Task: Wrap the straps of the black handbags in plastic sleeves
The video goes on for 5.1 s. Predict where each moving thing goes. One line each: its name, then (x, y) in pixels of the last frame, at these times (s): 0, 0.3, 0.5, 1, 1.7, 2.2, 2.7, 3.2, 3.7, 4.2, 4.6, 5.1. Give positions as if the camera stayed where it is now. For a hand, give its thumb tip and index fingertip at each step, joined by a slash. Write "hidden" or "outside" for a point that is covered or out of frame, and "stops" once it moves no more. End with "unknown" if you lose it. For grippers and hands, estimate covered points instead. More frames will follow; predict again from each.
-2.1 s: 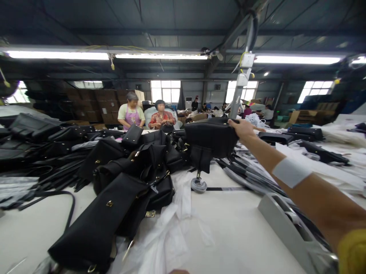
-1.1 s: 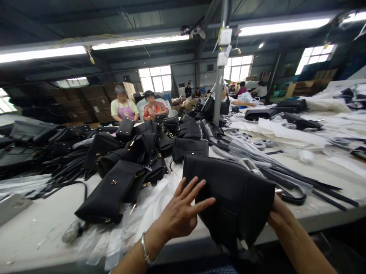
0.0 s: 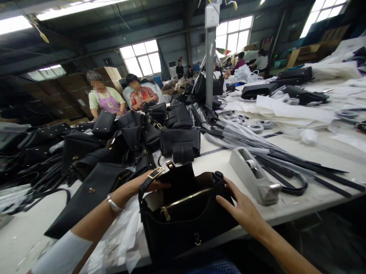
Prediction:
black handbag with gold zipper: (188, 213) (186, 212) (178, 210) (175, 205) (180, 210) (181, 209) (184, 210) (177, 209) stops
black strap in plastic sleeve: hidden hidden hidden hidden hidden (241, 144) (238, 135) (182, 184) (185, 182) (189, 185) stops
right hand: (217, 197)/(219, 177) (215, 197)/(218, 179) (218, 204)/(217, 182) (253, 153)/(248, 157) (254, 150)/(256, 148) (254, 151)/(256, 150) (249, 132)/(254, 140) (213, 231)/(197, 215) (255, 201)/(250, 194) (268, 208)/(259, 195) (277, 216)/(278, 223) (271, 219)/(268, 215)

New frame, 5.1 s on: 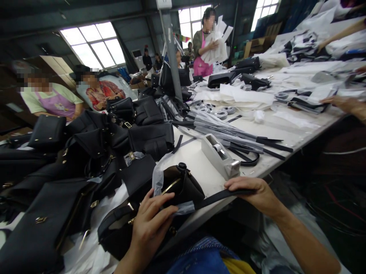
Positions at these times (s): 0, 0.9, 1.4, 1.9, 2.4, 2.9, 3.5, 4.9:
black handbag with gold zipper: (150, 207) (157, 215) (164, 209) (160, 210) (158, 203) (160, 205) (156, 210) (154, 209)
black strap in plastic sleeve: (157, 185) (144, 182) outside hidden outside outside outside outside
left hand: (169, 210)/(176, 209) (159, 195)/(165, 196) unknown
right hand: (231, 193)/(228, 190) (181, 192)/(184, 164) (177, 183)/(182, 170) (178, 183)/(182, 174) (182, 191)/(185, 168) (184, 188)/(184, 172) (185, 187)/(180, 175) (182, 195)/(174, 179)

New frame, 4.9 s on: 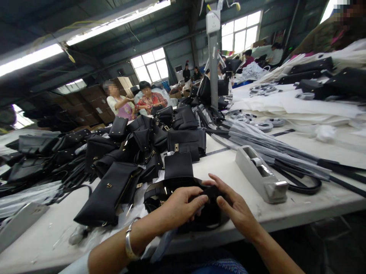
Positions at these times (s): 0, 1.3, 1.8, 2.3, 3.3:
black handbag with gold zipper: (186, 202) (191, 222) (191, 231) (193, 228) (190, 227)
black strap in plastic sleeve: (165, 242) (165, 248) (189, 239) (189, 231) (185, 230)
left hand: (208, 197)/(207, 204) (213, 214)/(203, 228) (212, 225)/(203, 232) (209, 218)/(200, 228) (204, 219)/(196, 230)
right hand: (215, 195)/(208, 179) (210, 222)/(209, 209) (208, 224)/(206, 216) (208, 224)/(208, 212) (203, 225)/(202, 213)

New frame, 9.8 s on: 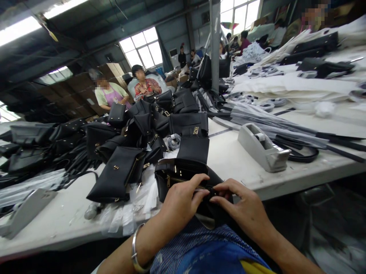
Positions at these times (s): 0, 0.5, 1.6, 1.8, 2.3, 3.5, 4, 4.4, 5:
black handbag with gold zipper: (192, 192) (189, 192) (182, 176) (183, 174) (184, 175) (186, 175) (186, 178) (186, 179) (185, 183)
black strap in plastic sleeve: (197, 196) (204, 201) (169, 199) (168, 206) (171, 204) (175, 204) (179, 201) stops
left hand: (205, 193)/(210, 183) (219, 209)/(216, 196) (204, 169)/(201, 165) (202, 167)/(199, 163) (200, 171)/(198, 166) (198, 172)/(194, 170) (203, 171)/(198, 171) (203, 171)/(198, 171) (197, 179)/(197, 175)
right hand: (213, 196)/(214, 193) (219, 197)/(219, 200) (202, 164)/(204, 167) (211, 162)/(213, 163) (220, 161)/(216, 158) (206, 169)/(206, 171) (204, 169)/(204, 171) (204, 170)/(205, 170) (203, 176)/(204, 174)

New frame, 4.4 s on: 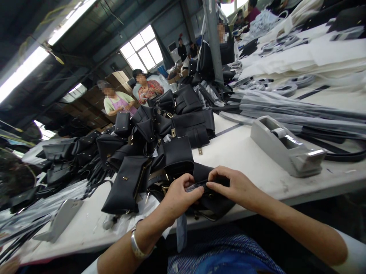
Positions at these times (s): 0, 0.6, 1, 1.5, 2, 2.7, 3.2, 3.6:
black handbag with gold zipper: (190, 193) (190, 197) (190, 194) (189, 195) (189, 194) (187, 194) (180, 197) (180, 197)
black strap in plastic sleeve: (181, 227) (180, 224) (178, 230) (175, 233) (176, 222) (180, 220) (175, 230) (144, 231)
left hand: (207, 187)/(202, 185) (201, 195)/(201, 189) (201, 193)/(201, 187) (201, 195)/(201, 187) (187, 194)/(189, 180) (194, 169)/(197, 173) outside (137, 258)/(142, 253)
right hand: (209, 183)/(210, 183) (209, 191)/(210, 189) (209, 188)/(209, 187) (208, 193)/(209, 191) (213, 181)/(216, 184) (203, 188)/(189, 173) (209, 173)/(195, 167) (166, 208)/(165, 205)

